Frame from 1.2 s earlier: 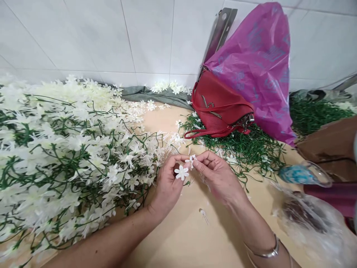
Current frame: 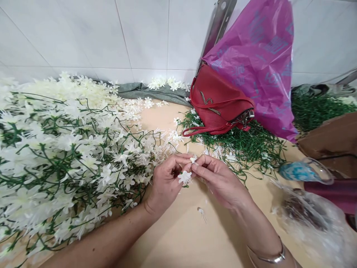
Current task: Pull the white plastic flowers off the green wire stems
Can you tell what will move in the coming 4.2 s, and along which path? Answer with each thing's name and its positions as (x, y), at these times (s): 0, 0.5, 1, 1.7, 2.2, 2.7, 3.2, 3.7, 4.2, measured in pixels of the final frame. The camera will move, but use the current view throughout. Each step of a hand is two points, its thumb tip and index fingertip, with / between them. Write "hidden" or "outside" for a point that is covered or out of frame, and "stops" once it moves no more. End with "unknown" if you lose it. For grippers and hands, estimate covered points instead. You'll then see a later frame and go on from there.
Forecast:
white plastic flower on green stem: (185, 178) (183, 175) (179, 174) (179, 171) (173, 158) (173, 164) (176, 157) (183, 161) (190, 155)
small white plastic flower piece: (193, 159) (191, 159) (192, 159) (202, 156) (207, 155) (199, 172) (189, 181) (183, 173) (204, 165)
left hand: (190, 167)/(191, 167) (188, 164)/(189, 165) (189, 162)/(189, 163) (187, 160)/(190, 160) (183, 153)/(192, 162) (185, 157)/(176, 170) (185, 156)/(180, 169) (187, 157)/(181, 172) (195, 163)/(189, 171)
right hand: (191, 166)/(197, 173) (192, 163)/(193, 169) (195, 161)/(193, 164) (202, 155)/(210, 157) (208, 151)/(213, 152) (200, 169)/(202, 167) (189, 180)/(195, 182) (189, 172)/(188, 177) (203, 163)/(210, 162)

